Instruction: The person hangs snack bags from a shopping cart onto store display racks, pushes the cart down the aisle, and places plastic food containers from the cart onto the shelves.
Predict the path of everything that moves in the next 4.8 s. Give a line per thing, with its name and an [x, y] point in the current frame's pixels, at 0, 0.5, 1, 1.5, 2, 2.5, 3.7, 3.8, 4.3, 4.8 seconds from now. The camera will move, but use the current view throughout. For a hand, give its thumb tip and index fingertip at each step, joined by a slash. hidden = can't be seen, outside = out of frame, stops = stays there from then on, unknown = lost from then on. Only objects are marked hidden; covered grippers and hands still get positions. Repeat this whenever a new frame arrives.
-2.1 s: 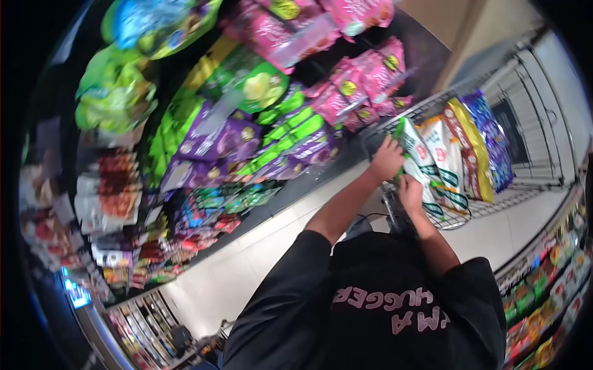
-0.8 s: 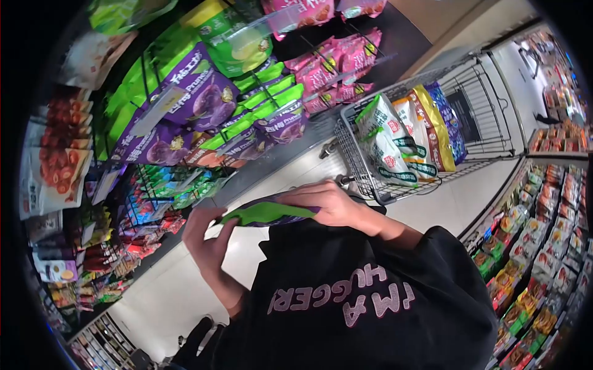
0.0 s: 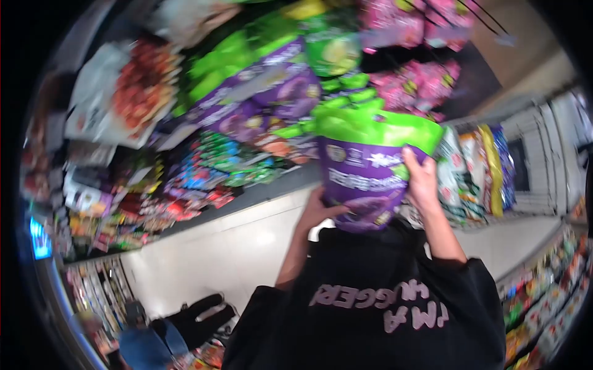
purple and green prune bag: [371, 168] [325, 183] [314, 184] [234, 153] [219, 143] [224, 130] [230, 133] stops
brown and gold plum bag: [490, 178] [490, 178] [490, 178] [490, 178] [490, 178] [490, 178] [494, 187] stops
black handheld scanner: hidden hidden hidden hidden hidden hidden hidden hidden [487, 193] [478, 181]
left hand: [347, 210]/[341, 186] [260, 188]/[258, 178] [170, 159]/[163, 154] [146, 146]/[154, 137] [147, 148]/[156, 141] [157, 154]/[160, 148] [497, 172]/[498, 169] [500, 177]/[502, 174] [492, 179]/[494, 174] [480, 214]/[475, 206]
right hand: [405, 150]/[398, 146] [345, 174]/[343, 170] [330, 173]/[329, 171] [233, 136]/[239, 136] [217, 121]/[221, 122] [226, 105]/[233, 100] [504, 201]/[509, 199] [497, 205]/[502, 204] [505, 202]/[505, 200] [498, 204]/[498, 205]

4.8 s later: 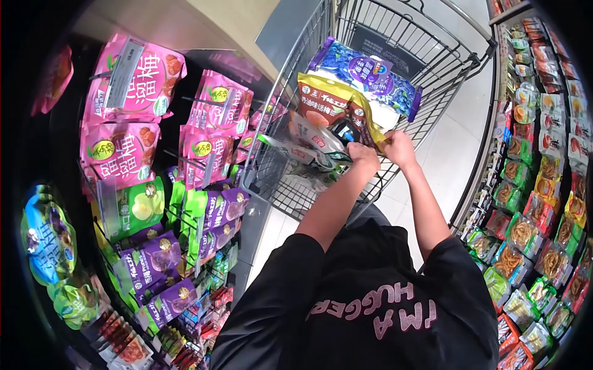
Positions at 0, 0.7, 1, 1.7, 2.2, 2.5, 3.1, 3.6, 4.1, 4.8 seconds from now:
brown and gold plum bag: [365, 123] [376, 129] [369, 135] [336, 220] [181, 360] [201, 352] [224, 337] [202, 302] [201, 276] [197, 273]
black handheld scanner: [345, 132] [328, 168] [333, 156] [314, 172] hidden hidden hidden hidden hidden hidden
left hand: [377, 161]/[368, 156] [347, 205]/[345, 184] [356, 181]/[353, 171] [328, 206]/[319, 195] [210, 318]/[206, 304] [213, 321]/[219, 314] [237, 317]/[239, 312] [213, 298]/[207, 298] [207, 284]/[206, 284] [200, 300]/[196, 294]
right hand: [382, 143]/[384, 142] [391, 138]/[390, 137] [395, 134]/[395, 133] [451, 200]/[452, 199] [204, 332]/[205, 327] [184, 311]/[182, 307] [223, 314]/[225, 310] [216, 284]/[216, 282] [203, 276]/[200, 273] [196, 279]/[197, 276]

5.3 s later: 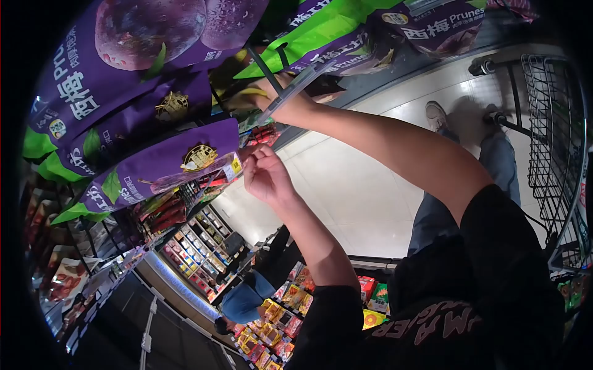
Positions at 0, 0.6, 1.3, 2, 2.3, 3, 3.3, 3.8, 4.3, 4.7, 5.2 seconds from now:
brown and gold plum bag: [255, 97] [303, 86] stops
brown and gold plum bag: hidden hidden hidden hidden hidden hidden hidden [298, 352] [344, 264] [327, 188] [320, 147]
left hand: [250, 163]/[238, 159] [296, 107]/[287, 98] unknown
right hand: [250, 99]/[254, 91] [308, 124]/[309, 92] unknown

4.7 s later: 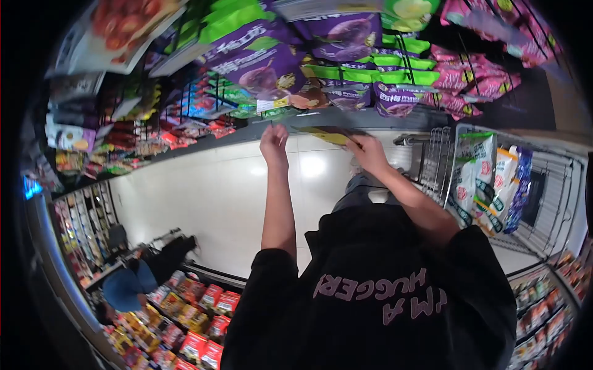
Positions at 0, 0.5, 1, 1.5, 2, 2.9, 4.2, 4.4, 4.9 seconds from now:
brown and gold plum bag: [329, 135] [317, 124] [310, 107] [303, 106] [302, 96] [305, 106] stops
wire shopping cart: [510, 190] [510, 190] [510, 190] [510, 190] [510, 190] [510, 190] [531, 204] [531, 209] [527, 207]
black handheld scanner: [485, 192] [485, 192] [485, 192] [485, 192] [485, 192] [485, 192] [485, 192] [471, 212] [454, 201]
left hand: [270, 127]/[275, 124] [260, 109]/[270, 100] [274, 105]/[279, 102] [258, 90]/[261, 87] [304, 109]/[305, 107] [322, 122]/[313, 122] [467, 240]/[460, 229] [468, 241]/[461, 231] [465, 239]/[457, 234]
right hand: [347, 142]/[348, 141] [327, 118]/[327, 120] [313, 98]/[313, 101] [304, 93]/[302, 96] [302, 76]/[301, 78] [371, 188]/[368, 188] [484, 213]/[483, 212] [476, 223]/[473, 221] [479, 231]/[477, 232]

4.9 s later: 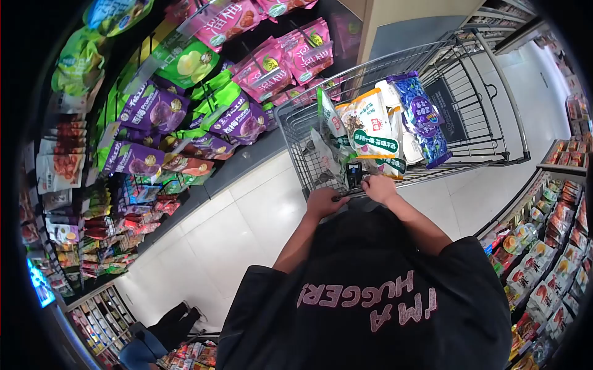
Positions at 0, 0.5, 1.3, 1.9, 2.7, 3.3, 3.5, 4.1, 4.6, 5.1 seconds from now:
blue and purple blueberry snack bag: [414, 100] [414, 100] [415, 103] [432, 98] [304, 137] [312, 134] stops
blue and purple blueberry snack bag: [433, 144] [433, 144] [433, 144] [433, 144] [433, 144] [418, 138] [417, 139] [374, 107] [356, 118] [356, 118]
left hand: [346, 200]/[337, 200] [341, 196]/[333, 200] [356, 184]/[346, 191] [357, 181]/[351, 186] [315, 167]/[316, 166] [348, 169]/[345, 172] [347, 170]/[345, 172] [348, 172]/[343, 172] [404, 188]/[394, 175] [414, 189]/[405, 184]
right hand: [363, 183]/[368, 185] [359, 185]/[365, 188] [432, 121]/[429, 126] [447, 102]/[447, 102] [393, 125]/[392, 127] [423, 143]/[442, 134] [427, 139]/[436, 142] [385, 131]/[386, 127] [427, 172]/[432, 175] [443, 182]/[446, 181]

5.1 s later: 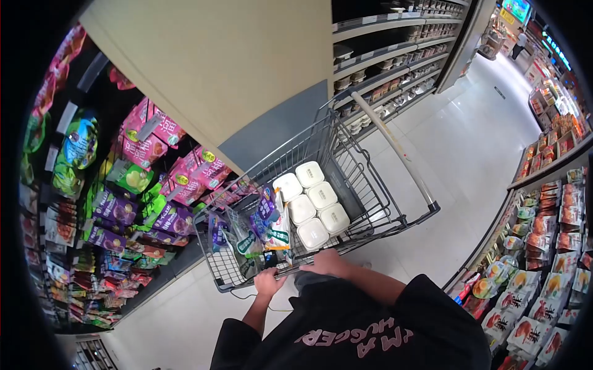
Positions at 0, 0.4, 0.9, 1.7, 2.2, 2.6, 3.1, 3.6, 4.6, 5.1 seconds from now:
wire shopping cart: [306, 203] [337, 193] [375, 179] [427, 141] [445, 120] [457, 116] [461, 120] [459, 117] [459, 125] [459, 125]
white and orange snack bag: [279, 227] [279, 227] [279, 227] [279, 227] [279, 227] [279, 227] [279, 227] [464, 109] [460, 116] [460, 116]
white and orange snack bag: [288, 248] [288, 248] [288, 248] [288, 248] [288, 248] [288, 248] [288, 248] [469, 128] [469, 123] [469, 123]
left hand: [286, 275]/[278, 272] [319, 270]/[309, 266] [369, 248]/[360, 243] [398, 177]/[395, 177] [426, 165]/[421, 169] [449, 160]/[446, 161] [439, 141]/[438, 136] [443, 132]/[442, 131] [443, 104]/[439, 109] [442, 103]/[443, 107]
right hand: [301, 269]/[320, 264] [335, 255]/[350, 252] [400, 220]/[402, 220] [459, 170]/[462, 173] [474, 138]/[476, 142] [456, 156]/[458, 150] [461, 150]/[463, 150] [467, 114]/[474, 111] [451, 109]/[447, 111] [452, 111]/[450, 114]

